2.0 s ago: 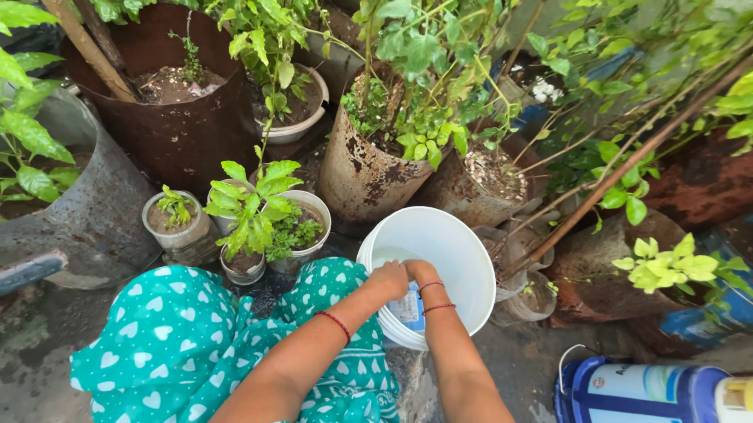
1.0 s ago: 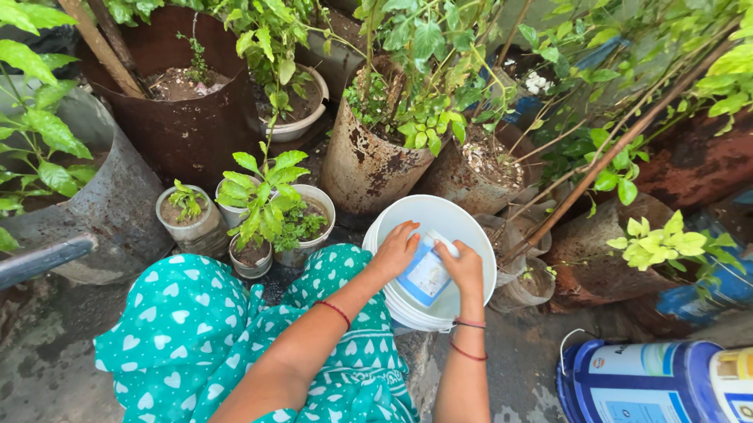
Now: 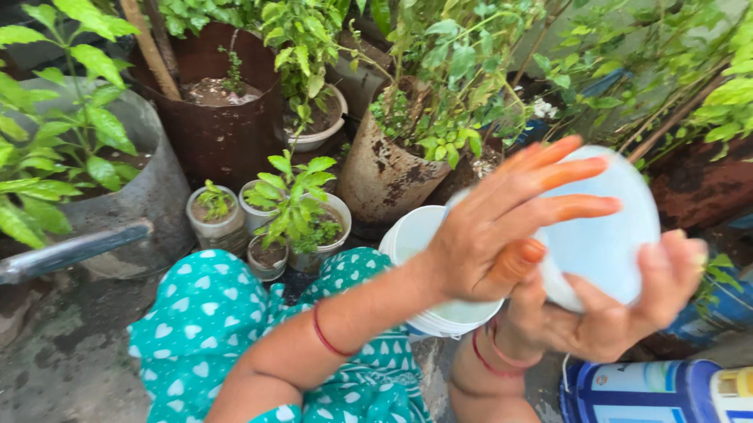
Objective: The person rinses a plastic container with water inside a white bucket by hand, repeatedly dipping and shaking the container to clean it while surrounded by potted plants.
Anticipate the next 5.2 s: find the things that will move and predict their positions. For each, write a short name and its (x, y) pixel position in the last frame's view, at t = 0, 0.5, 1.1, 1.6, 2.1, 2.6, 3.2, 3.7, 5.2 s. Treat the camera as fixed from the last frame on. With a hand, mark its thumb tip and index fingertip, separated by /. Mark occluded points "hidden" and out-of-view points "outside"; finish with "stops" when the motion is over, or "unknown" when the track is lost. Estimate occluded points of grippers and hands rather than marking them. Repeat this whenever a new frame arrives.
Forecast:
small white plastic container with blue label: (571, 233) (423, 212) (506, 161) (426, 275) (417, 296) (433, 253) (451, 178) (331, 101) (430, 269)
left hand: (520, 223)/(576, 187) (428, 159)/(434, 155) (508, 90)/(518, 69) (432, 241)/(425, 235) (412, 274)/(409, 264) (432, 238)/(430, 222) (444, 161)/(449, 121) (309, 48)/(309, 46) (416, 247)/(417, 238)
right hand: (531, 237)/(564, 254) (425, 182)/(439, 178) (505, 124)/(532, 112) (423, 249)/(418, 241) (406, 266)/(407, 266) (430, 245)/(437, 235) (441, 187)/(470, 196) (309, 68)/(320, 40) (420, 245)/(426, 233)

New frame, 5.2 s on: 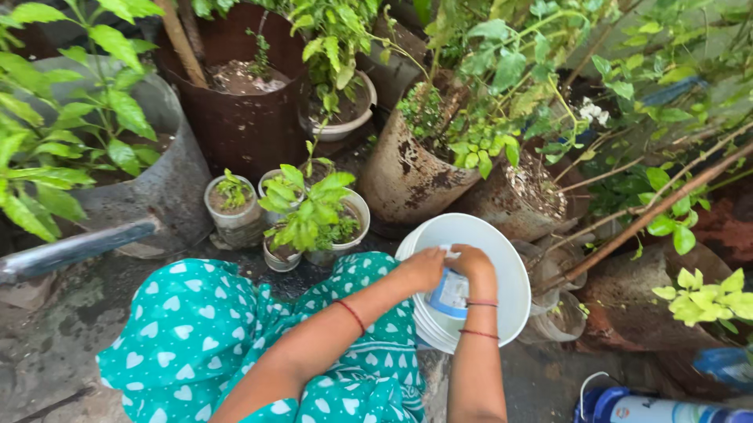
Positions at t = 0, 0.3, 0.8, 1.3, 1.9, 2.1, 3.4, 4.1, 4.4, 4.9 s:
small white plastic container with blue label: (451, 288) (441, 309) (434, 312) (457, 269) (454, 253) (487, 284) (435, 303) (425, 299) (432, 298) (453, 284)
left hand: (437, 263)/(440, 252) (422, 295)/(421, 291) (419, 300)/(422, 294) (450, 277)/(458, 252) (445, 285)/(458, 248) (456, 352)/(489, 292) (428, 278)/(425, 269) (420, 288)/(414, 286) (420, 284)/(420, 275) (438, 268)/(442, 249)
right hand: (442, 260)/(450, 247) (431, 285)/(419, 276) (420, 285)/(416, 280) (452, 265)/(456, 256) (452, 252)/(476, 261) (456, 309)/(501, 314) (428, 276)/(432, 267) (401, 274)/(403, 271) (424, 270)/(427, 259) (478, 263)/(474, 269)

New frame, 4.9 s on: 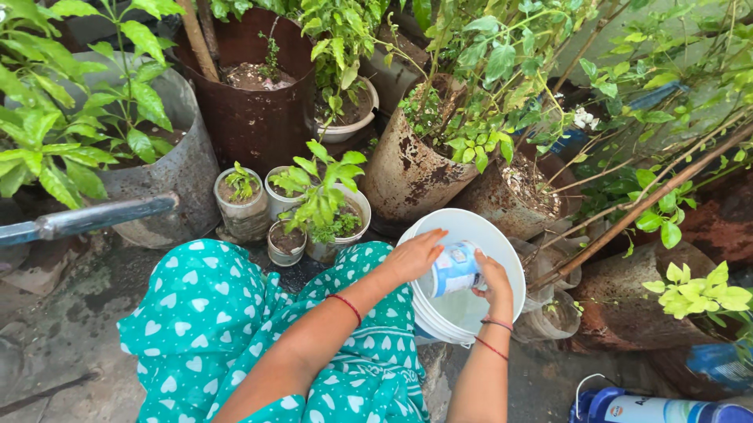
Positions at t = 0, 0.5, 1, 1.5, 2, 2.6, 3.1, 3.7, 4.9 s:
small white plastic container with blue label: (454, 268) (456, 234) (442, 177) (247, 39) (320, 154) (301, 47) (438, 186) (434, 287) (457, 192)
left hand: (441, 248)/(445, 231) (453, 219)/(455, 194) (469, 219)/(491, 158) outside (299, 123)/(293, 96) outside (407, 183)/(405, 167) (435, 250)/(435, 239) (440, 192)/(433, 154)
right hand: (478, 250)/(474, 257) (461, 226)/(472, 227) (445, 207)/(485, 202) outside (316, 139)/(331, 131) outside (428, 180)/(443, 174) (425, 257)/(429, 251) (446, 204)/(461, 197)

